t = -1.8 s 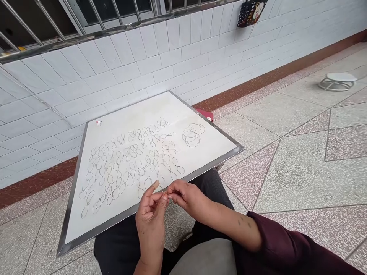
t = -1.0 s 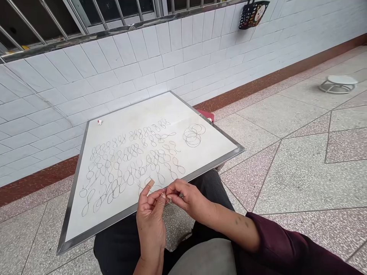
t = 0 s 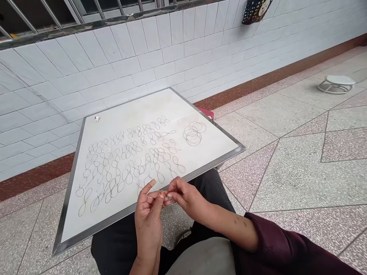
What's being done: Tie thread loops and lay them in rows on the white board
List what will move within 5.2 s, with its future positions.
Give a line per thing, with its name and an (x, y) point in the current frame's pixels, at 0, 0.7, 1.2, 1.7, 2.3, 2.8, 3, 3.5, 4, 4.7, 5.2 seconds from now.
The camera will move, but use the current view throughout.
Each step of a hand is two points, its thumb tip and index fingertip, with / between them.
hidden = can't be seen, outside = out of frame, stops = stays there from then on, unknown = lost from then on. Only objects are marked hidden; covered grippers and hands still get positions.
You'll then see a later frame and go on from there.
thin dark thread loop: (166, 196) (166, 197) (166, 196) (167, 197) (165, 197) (165, 196) (164, 195) (164, 196) (164, 198) (169, 191) (173, 188)
left hand: (162, 192)/(153, 181) (161, 194)/(152, 183) (162, 194)/(152, 182) (164, 194)/(152, 182) (161, 193)/(146, 181) (159, 193)/(148, 183) (156, 193)/(147, 183) (154, 191)/(147, 182) (155, 191)/(149, 180) (164, 190)/(152, 177) (170, 184)/(158, 170)
right hand: (168, 194)/(171, 193) (169, 196)/(163, 197) (167, 196)/(170, 196) (168, 196)/(170, 200) (166, 197)/(169, 200) (166, 196)/(168, 198) (166, 195)/(169, 198) (166, 198)/(168, 200) (166, 200)/(168, 201) (171, 191)/(172, 193) (174, 187)/(176, 189)

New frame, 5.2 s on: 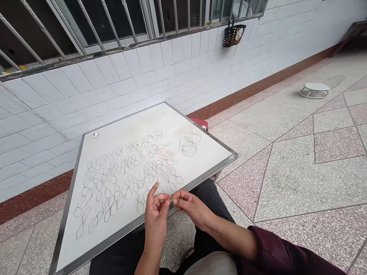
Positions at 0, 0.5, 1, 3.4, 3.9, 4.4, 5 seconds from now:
thin dark thread loop: (172, 200) (181, 172) (181, 170) (185, 169) stops
thin dark thread loop: hidden hidden hidden (187, 147) (190, 145) (196, 145) (175, 201)
left hand: (169, 196)/(157, 183) (162, 206)/(159, 199) (162, 207)/(160, 202) unknown
right hand: (173, 199)/(175, 201) (186, 170)/(183, 171) (187, 169)/(185, 170) (194, 155)/(192, 156) (199, 149)/(197, 150) (207, 144)/(205, 146) (181, 200)/(175, 195)

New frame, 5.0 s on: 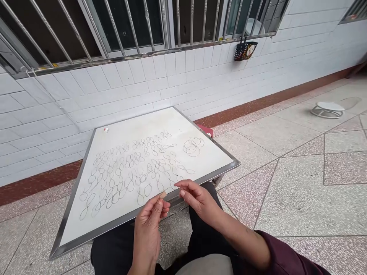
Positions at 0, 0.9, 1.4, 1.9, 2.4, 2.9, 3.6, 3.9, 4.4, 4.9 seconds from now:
thin dark thread loop: (175, 192) (166, 207) (168, 217) (172, 222) (163, 206) (165, 211) (168, 226) (167, 227) (166, 228) (164, 225)
left hand: (162, 199)/(163, 193) (160, 216)/(167, 218) (164, 220)/(171, 227) (164, 219)/(166, 209) (154, 215)/(150, 201) (156, 216)/(151, 201) (169, 223)/(162, 205) (169, 227)/(162, 205) (165, 229)/(160, 202) (164, 226)/(159, 201)
right hand: (181, 192)/(175, 187) (175, 206)/(166, 204) (170, 213)/(167, 216) (169, 212)/(167, 215) (172, 205)/(168, 209) (175, 221)/(159, 203) (171, 231)/(161, 212) (169, 230)/(165, 215) (164, 229)/(170, 218) (162, 227)/(169, 219)

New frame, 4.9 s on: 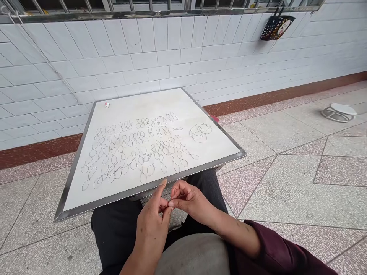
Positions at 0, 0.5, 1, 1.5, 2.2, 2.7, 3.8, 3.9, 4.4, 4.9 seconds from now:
thin dark thread loop: (169, 204) (166, 200) (162, 197) (162, 196) (160, 196) (160, 194) (160, 199) (160, 201) (161, 206) (161, 206)
left hand: (169, 205)/(164, 181) (164, 201)/(161, 180) (162, 196)/(150, 178) (163, 196)/(148, 178) (163, 196)/(149, 178) (164, 194)/(154, 179) (160, 193)/(150, 180) (160, 195)/(150, 181) (160, 200)/(152, 184) (163, 204)/(156, 185)
right hand: (168, 206)/(174, 199) (166, 201)/(171, 197) (163, 197)/(165, 195) (163, 195)/(164, 195) (161, 196)/(163, 196) (159, 193)/(162, 192) (159, 203)/(160, 197) (160, 205)/(160, 199) (161, 208)/(161, 206) (161, 211)/(164, 209)

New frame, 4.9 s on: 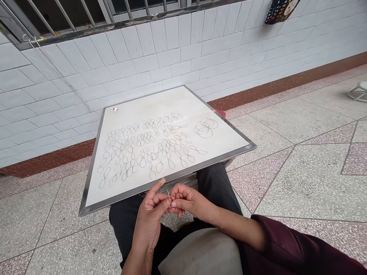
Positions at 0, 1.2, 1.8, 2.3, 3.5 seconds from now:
thin dark thread loop: (170, 198) (168, 194) (172, 195) (174, 196) (177, 202)
left hand: (171, 196)/(164, 180) (166, 191)/(157, 181) (171, 192)/(161, 179) (175, 196)/(167, 179) (178, 201)/(163, 182)
right hand: (170, 203)/(173, 201) (171, 196)/(175, 200) (173, 192)/(176, 197) (173, 191)/(177, 198) (175, 199)/(177, 200)

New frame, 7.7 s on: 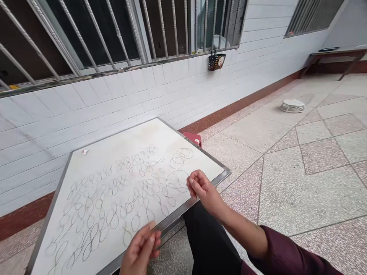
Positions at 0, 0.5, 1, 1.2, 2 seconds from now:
thin dark thread strand: (178, 183) (165, 238) (163, 258) (165, 257) (165, 263)
left hand: (153, 231)/(153, 225) (150, 258)/(151, 242) (143, 274)/(148, 260) outside/(151, 260) outside/(157, 268)
right hand: (189, 178)/(191, 181) (172, 230)/(168, 225) (164, 242)/(160, 239) (166, 240)/(164, 238) (166, 249)/(164, 250)

